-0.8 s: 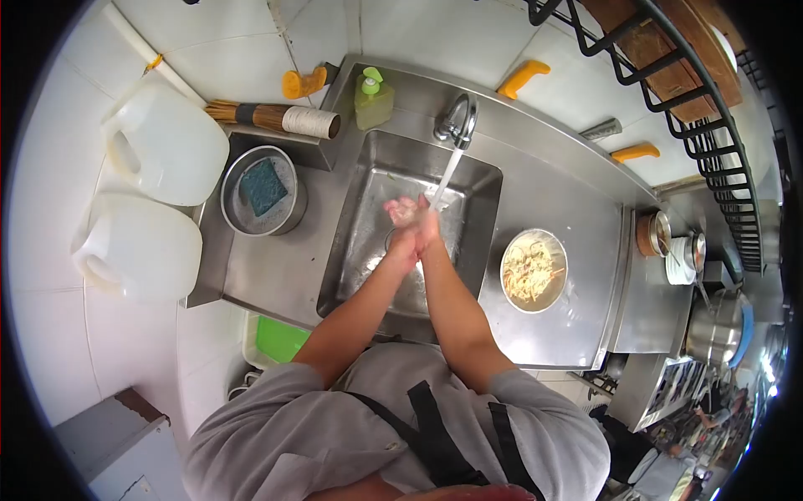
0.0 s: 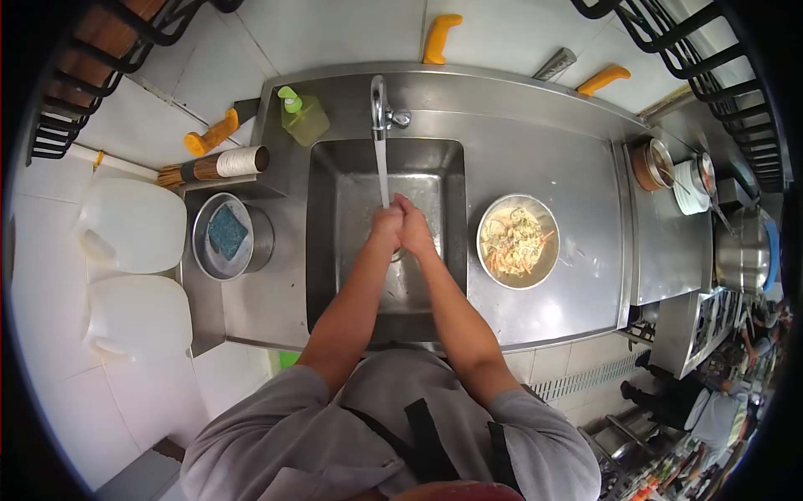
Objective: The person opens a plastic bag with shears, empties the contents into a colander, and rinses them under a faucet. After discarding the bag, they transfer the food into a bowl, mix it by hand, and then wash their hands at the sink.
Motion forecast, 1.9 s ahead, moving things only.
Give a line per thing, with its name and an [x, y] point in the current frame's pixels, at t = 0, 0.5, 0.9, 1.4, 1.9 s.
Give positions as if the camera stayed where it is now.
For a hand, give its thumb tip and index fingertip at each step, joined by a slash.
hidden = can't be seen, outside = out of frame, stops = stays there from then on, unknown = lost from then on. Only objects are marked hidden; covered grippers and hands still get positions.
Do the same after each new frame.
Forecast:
left hand: [400, 198]/[406, 202] [402, 201]/[402, 194] [385, 216]/[391, 217] [383, 146]/[395, 145] [354, 278]/[352, 276]
right hand: [394, 215]/[396, 194] [391, 190]/[389, 191] [385, 226]/[381, 215] [421, 132]/[415, 124] [402, 103]/[401, 114]

